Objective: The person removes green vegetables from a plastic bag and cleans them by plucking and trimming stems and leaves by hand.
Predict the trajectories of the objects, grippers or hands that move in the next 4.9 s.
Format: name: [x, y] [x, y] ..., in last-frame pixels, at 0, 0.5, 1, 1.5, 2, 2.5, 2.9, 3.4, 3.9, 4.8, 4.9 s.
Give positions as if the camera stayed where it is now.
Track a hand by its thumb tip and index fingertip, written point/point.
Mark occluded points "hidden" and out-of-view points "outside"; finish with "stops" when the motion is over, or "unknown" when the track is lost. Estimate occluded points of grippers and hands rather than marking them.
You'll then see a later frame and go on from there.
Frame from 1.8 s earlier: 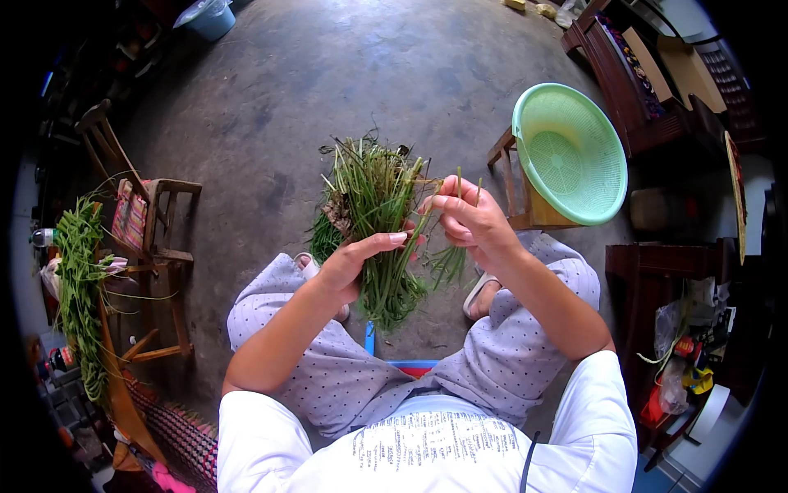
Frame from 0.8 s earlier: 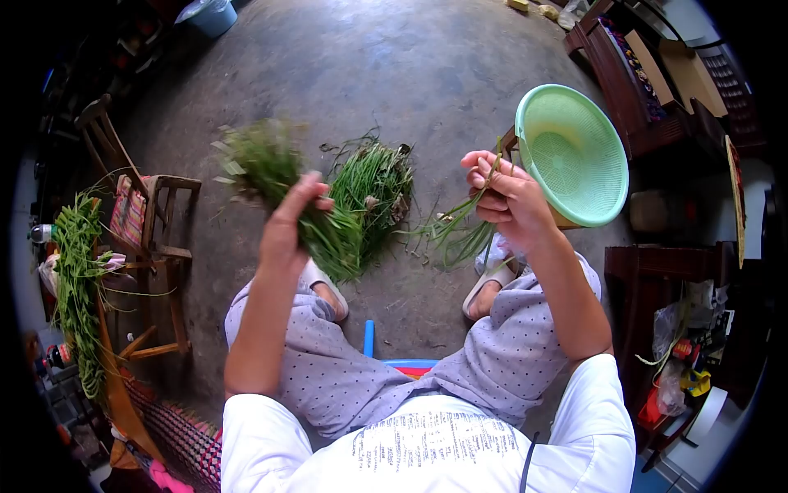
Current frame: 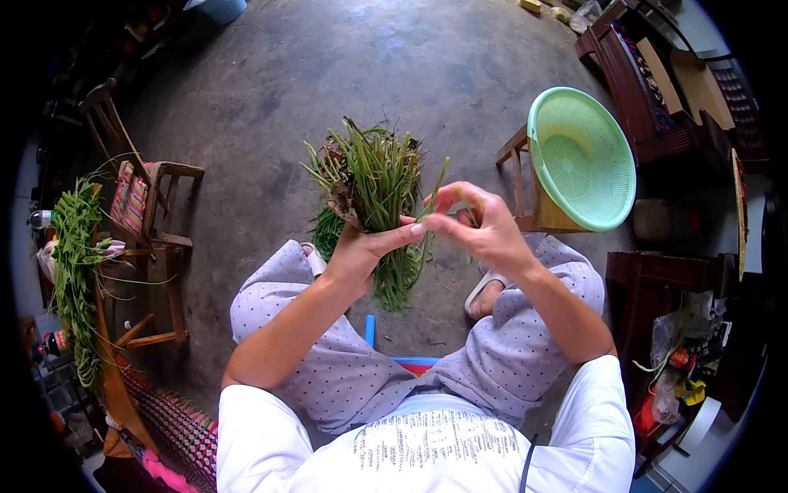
large bunch of garlic chives: [380, 210] [382, 214] [386, 224] [391, 218] [392, 223] [390, 224] [388, 219] [393, 229] [396, 232] [396, 224] [391, 214]
small handful of garlic chives: [468, 228] [492, 221] [489, 229] [475, 235] [478, 232] [515, 214] [488, 228] [475, 231] [492, 229] [473, 247] [474, 244]
left hand: [420, 229]/[413, 223] [415, 232]/[414, 230] [414, 237]/[413, 229] [424, 237]/[420, 225] [418, 233]/[419, 225] [419, 237]/[416, 226] [424, 235]/[426, 230] [425, 239]/[427, 235] [421, 244]/[420, 232] [429, 249]/[429, 237] [431, 246]/[428, 229]
right hand: [438, 211]/[438, 203] [468, 191]/[470, 194] [450, 223]/[449, 212] [439, 227]/[445, 227] [448, 213]/[450, 215] [497, 171]/[492, 175] [453, 217]/[457, 214] [440, 229]/[445, 228] [464, 202]/[463, 205] [438, 236]/[444, 240] [438, 231]/[447, 237]

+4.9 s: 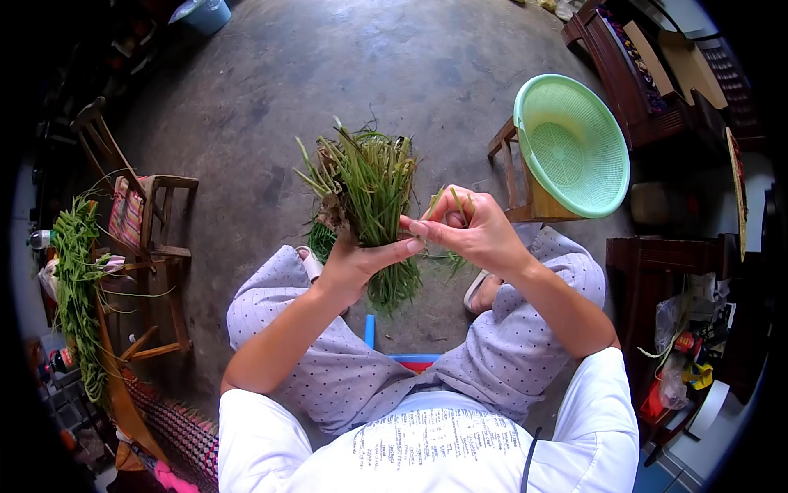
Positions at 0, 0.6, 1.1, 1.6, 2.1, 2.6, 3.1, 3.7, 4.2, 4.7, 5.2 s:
large bunch of garlic chives: [373, 212] [379, 225] [379, 227] [388, 227] [389, 225] [379, 221] [379, 223] [329, 217] [349, 217] [374, 225] [370, 231]
small handful of garlic chives: [458, 238] [460, 234] [500, 213] [460, 242] [471, 232] [474, 226] [509, 199] [552, 177] [473, 228] [454, 241] [461, 232]
left hand: [414, 243]/[412, 225] [412, 242]/[413, 233] [409, 248]/[405, 232] [420, 251]/[421, 236] [418, 249]/[420, 235] [405, 237]/[414, 219] [394, 241]/[409, 220] [337, 200]/[340, 203] [383, 216]/[389, 210] [408, 234]/[412, 228] [388, 218]/[400, 222]
right hand: [419, 227]/[430, 232] [426, 229]/[432, 229] [478, 180]/[487, 191] [439, 214]/[436, 221] [434, 194]/[437, 196] [450, 175]/[452, 187] [525, 127]/[519, 141] [577, 126]/[574, 137] [459, 171]/[458, 184] [431, 192]/[430, 204] [434, 190]/[446, 205]

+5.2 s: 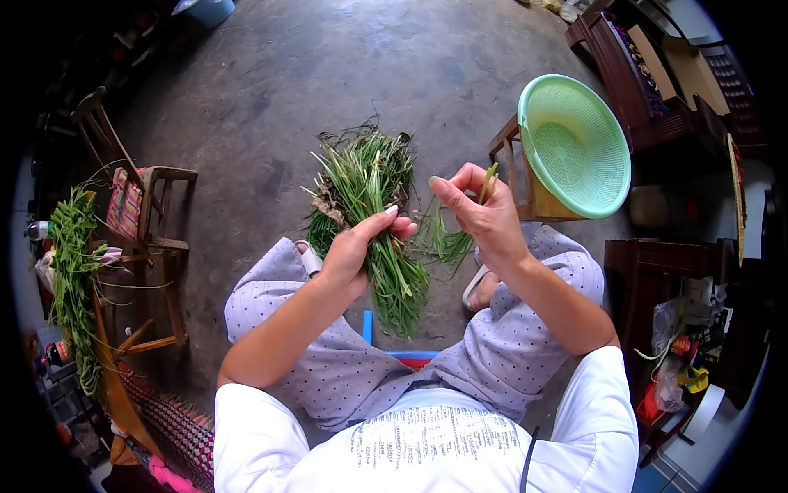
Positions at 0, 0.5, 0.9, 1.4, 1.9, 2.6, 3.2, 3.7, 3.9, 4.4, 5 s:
small handful of garlic chives: [465, 227] [460, 236] [476, 235] [471, 234] [499, 216] [468, 239] [486, 230] [494, 228] [494, 227] [462, 243] [474, 232]
left hand: [391, 211]/[403, 216] [415, 228]/[417, 224] [408, 232]/[409, 228] [410, 233]/[412, 228] [408, 232]/[407, 225] [413, 236]/[413, 228] [411, 240]/[411, 232] [413, 240]/[412, 231] [405, 233]/[408, 229] stops
right hand: [440, 184]/[451, 199] [433, 191]/[434, 198] [438, 203]/[440, 208] [426, 228]/[431, 219] [462, 188]/[465, 180] [427, 221]/[431, 223] [460, 194]/[460, 197] [449, 216]/[450, 202] [466, 193]/[470, 195] [425, 223]/[428, 223] [443, 201]/[441, 202]

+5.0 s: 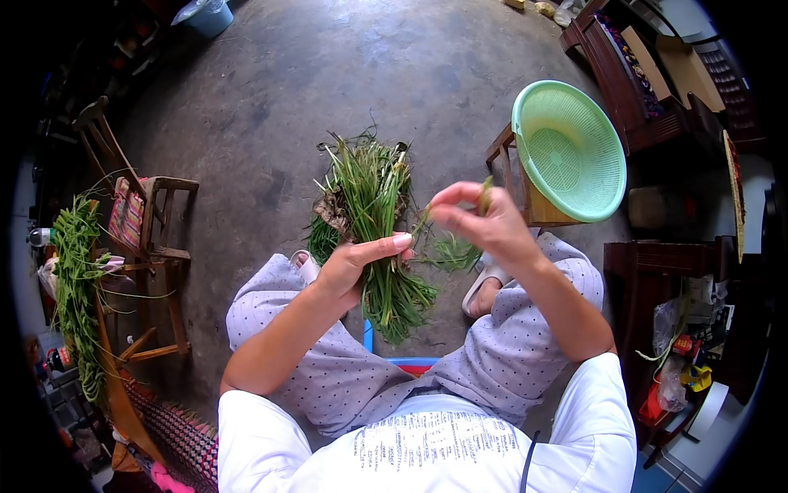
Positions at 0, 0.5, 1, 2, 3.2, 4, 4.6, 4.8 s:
large bunch of garlic chives: [376, 229] [376, 230] [381, 232] [375, 226] [381, 227] [387, 233] [329, 227] [315, 218]
small handful of garlic chives: [468, 239] [485, 227] [469, 239] [469, 240] [490, 229] [472, 242] [531, 198] [536, 200]
left hand: [401, 238]/[404, 235] [402, 239]/[404, 234] [403, 241]/[407, 237] [407, 246]/[411, 235] [400, 231]/[411, 222] [409, 245]/[411, 230] [336, 206]/[341, 200] [316, 195]/[319, 191]
right hand: [437, 210]/[435, 211] [457, 190]/[451, 193] [438, 211]/[438, 212] [455, 195]/[450, 199] [454, 198]/[442, 184] [449, 204]/[432, 217] [590, 168]/[559, 157] [625, 175]/[597, 165]

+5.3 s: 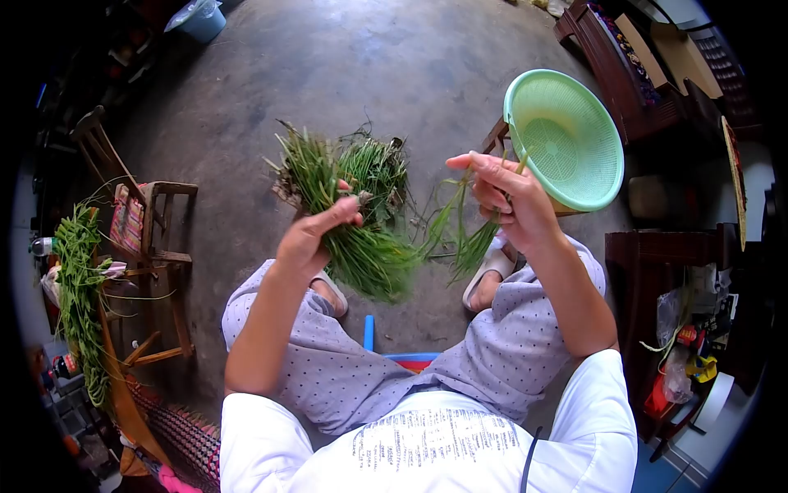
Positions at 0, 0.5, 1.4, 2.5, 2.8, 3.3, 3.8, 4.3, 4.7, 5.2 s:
large bunch of garlic chives: [339, 216] [359, 212] [347, 221] [359, 231] [356, 221] [356, 224] [354, 223] [350, 218] [350, 222] [364, 223]
small handful of garlic chives: [485, 223] [450, 236] [500, 201] [484, 218] [472, 233] [487, 212] [459, 231] [450, 235] [473, 224] [483, 213]
left hand: [346, 198]/[346, 190] [401, 228]/[396, 215] [388, 236]/[382, 231] [392, 245]/[378, 233] [397, 246]/[382, 231] [394, 243]/[377, 230] [393, 240]/[378, 230] [401, 241]/[393, 231] [388, 232]/[381, 226] [394, 236]/[383, 228]
right hand: [479, 155]/[454, 167] [425, 181]/[407, 189] [472, 160]/[473, 160] [448, 223]/[435, 186] [433, 217]/[434, 204] [456, 182]/[463, 176] [419, 226]/[413, 207] [414, 221]/[416, 223] [445, 193]/[441, 189] [443, 194]/[448, 191]

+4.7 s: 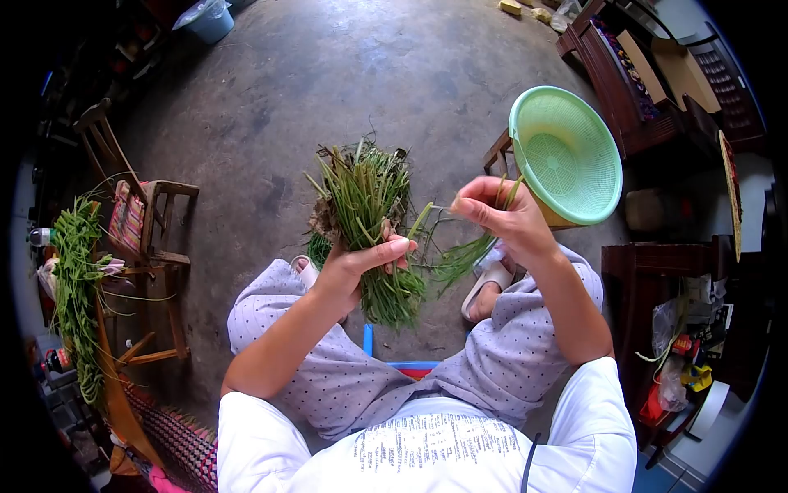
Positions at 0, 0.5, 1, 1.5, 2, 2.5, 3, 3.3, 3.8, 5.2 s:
large bunch of garlic chives: [366, 230] [379, 233] [377, 233] [383, 236] [390, 234] [353, 242] [341, 230] [381, 233] [365, 225] [375, 228]
small handful of garlic chives: [483, 237] [492, 226] [499, 221] [467, 235] [444, 234] [497, 210] [488, 238] [465, 246] [463, 245] [463, 258]
left hand: [402, 242]/[394, 236] [408, 246]/[396, 238] [405, 243]/[394, 236] [418, 247]/[411, 235] [421, 248]/[421, 235] [365, 218]/[372, 219] [359, 203]/[358, 205] [419, 244]/[415, 239] [406, 236]/[402, 229] [417, 251]/[408, 237]
right hand: [459, 207]/[454, 203] [457, 208]/[460, 205] [458, 215]/[451, 189] [462, 183]/[457, 216] [408, 228]/[409, 228] [537, 153]/[525, 160] [490, 176]/[492, 186] [433, 203]/[444, 210] [426, 217]/[428, 227] [423, 232]/[424, 235]

